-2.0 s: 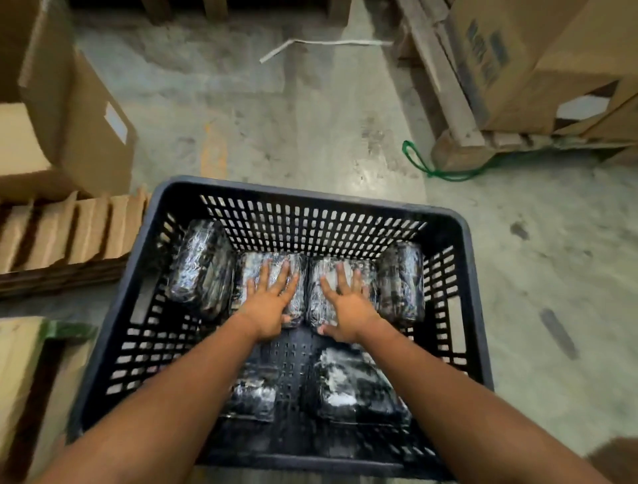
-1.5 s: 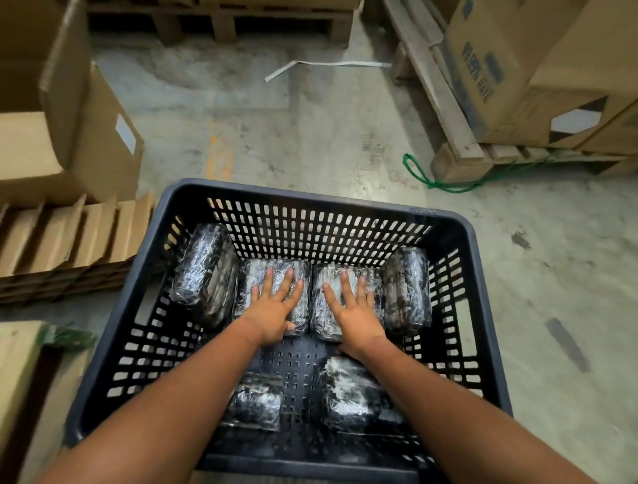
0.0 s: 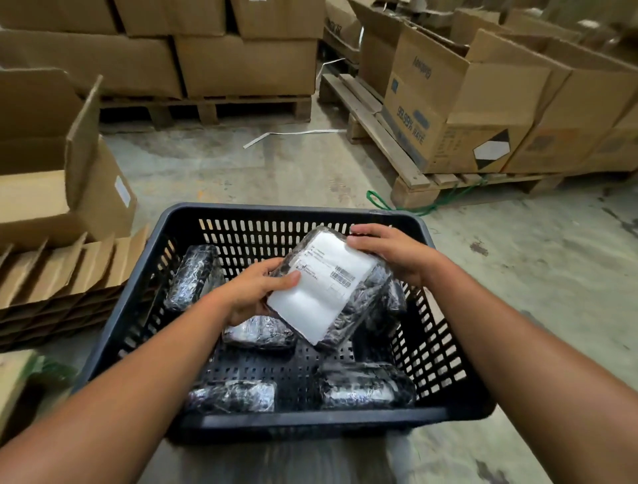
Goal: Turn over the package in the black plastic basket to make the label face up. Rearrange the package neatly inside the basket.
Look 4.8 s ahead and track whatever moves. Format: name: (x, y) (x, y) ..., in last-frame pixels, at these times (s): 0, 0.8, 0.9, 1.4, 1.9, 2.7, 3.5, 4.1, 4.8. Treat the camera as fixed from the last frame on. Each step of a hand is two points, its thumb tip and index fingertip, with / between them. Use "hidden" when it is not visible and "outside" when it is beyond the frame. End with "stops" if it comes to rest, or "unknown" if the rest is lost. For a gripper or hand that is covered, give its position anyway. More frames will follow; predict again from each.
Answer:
black plastic-wrapped package: (327, 287) (328, 301) (328, 301) (328, 307) (330, 309) (332, 338) stops
black plastic-wrapped package: (391, 304) (391, 304) (391, 304) (391, 304) (391, 304) (375, 290) (354, 263) (327, 279) (335, 300)
left hand: (303, 282)/(303, 273) (319, 318)/(295, 265) (320, 317)/(295, 266) (323, 326)/(296, 279) (322, 339)/(308, 284) (321, 340)/(335, 294) (344, 299)/(349, 239) (329, 293)/(293, 235) (330, 333)/(311, 265)
right hand: (347, 249)/(348, 239) (352, 293)/(353, 249) (357, 293)/(354, 250) (339, 336)/(350, 273) (339, 329)/(348, 300) (358, 289)/(367, 256) (360, 227)/(373, 214) (344, 310)/(347, 249) (345, 328)/(356, 273)

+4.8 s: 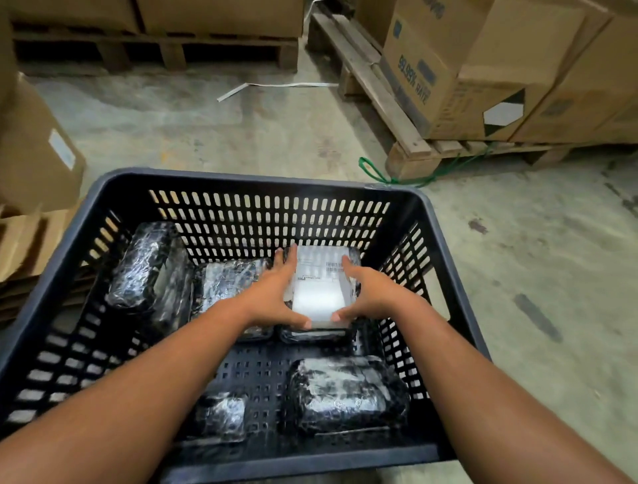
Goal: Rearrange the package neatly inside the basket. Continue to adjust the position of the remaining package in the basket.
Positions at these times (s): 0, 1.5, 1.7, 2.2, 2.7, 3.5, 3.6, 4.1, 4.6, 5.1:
black plastic-wrapped package: (321, 286) (316, 325) stops
black plastic-wrapped package: (346, 394) (341, 353) (342, 358) (331, 267) (328, 273) (322, 271) (321, 270) (315, 275) (303, 280) (303, 280)
left hand: (314, 327)/(294, 246) (307, 385)/(332, 319) (312, 367)/(345, 322) (273, 248)/(289, 204) (307, 338)/(298, 221) (311, 325)/(295, 228) (310, 323)/(294, 229) (301, 315)/(285, 222) (182, 320)/(181, 229) (135, 310)/(163, 237)
right hand: (333, 321)/(347, 256) (367, 351)/(351, 311) (378, 367)/(353, 324) (369, 279)/(369, 193) (346, 283)/(350, 222) (336, 313)/(343, 229) (337, 314)/(341, 229) (336, 313)/(342, 233) (220, 309)/(206, 249) (253, 324)/(190, 299)

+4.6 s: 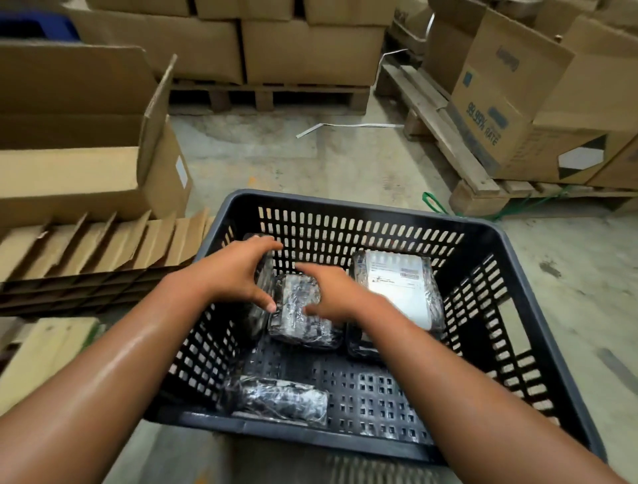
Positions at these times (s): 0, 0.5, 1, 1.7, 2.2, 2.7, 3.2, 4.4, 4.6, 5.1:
black plastic-wrapped package: (307, 311) (307, 311) (301, 286) (335, 268) (313, 269) (309, 276) (310, 281) (312, 313) (308, 310) (299, 339)
black plastic-wrapped package: (258, 289) (252, 285) (253, 284) (251, 261) (251, 261) (251, 261) (251, 261) (251, 261) (251, 261) (257, 278)
left hand: (281, 314)/(280, 240) (236, 303)/(262, 245) (245, 305)/(265, 249) (309, 272)/(308, 202) (296, 333)/(297, 227) (286, 321)/(293, 235) (297, 327)/(282, 248) (302, 336)/(289, 286) (301, 316)/(291, 273) (250, 272)/(256, 265)
right hand: (304, 312)/(295, 259) (323, 333)/(272, 302) (304, 292)/(292, 251) (365, 238)/(356, 207) (340, 276)/(348, 214) (315, 324)/(335, 232) (319, 319)/(338, 236) (329, 338)/(343, 311) (329, 330)/(340, 303) (233, 334)/(264, 272)

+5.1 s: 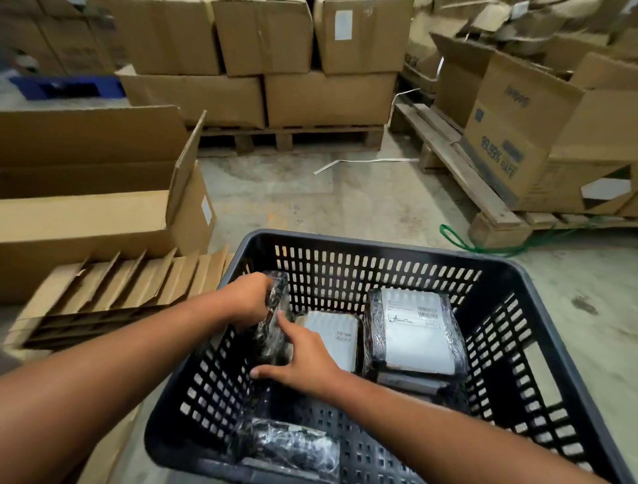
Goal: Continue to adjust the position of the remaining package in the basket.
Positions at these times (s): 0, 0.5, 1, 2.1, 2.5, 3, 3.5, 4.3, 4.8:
black plastic-wrapped package: (270, 319) (263, 321) (319, 325) (323, 333) stops
black plastic-wrapped package: (290, 449) (290, 449) (290, 449) (290, 449) (290, 449) (290, 449) (290, 449) (300, 423) (323, 332)
left hand: (265, 311)/(271, 303) (280, 304)/(291, 283) (306, 299)/(310, 251) (305, 382)/(306, 298) (308, 383)/(310, 300) (300, 361)/(303, 285) (259, 433)/(279, 403) (270, 407)/(314, 373) (301, 291)/(325, 273)
right hand: (248, 374)/(279, 310) (273, 347)/(276, 317) (361, 302)/(347, 283) (326, 379)/(349, 302) (330, 387)/(354, 317) (338, 369)/(341, 305) (326, 435)/(308, 406) (339, 412)/(330, 398) (358, 298)/(351, 287)

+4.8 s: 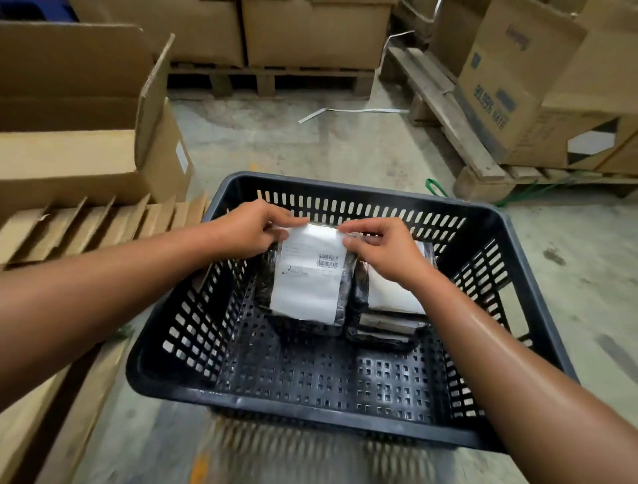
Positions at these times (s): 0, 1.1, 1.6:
black plastic-wrapped package: (308, 274) (315, 261) (316, 262)
left hand: (286, 234)/(311, 216) (305, 305)/(287, 222) (304, 305)/(293, 222)
right hand: (345, 241)/(338, 230) (324, 309)/(351, 233) (319, 294)/(350, 230)

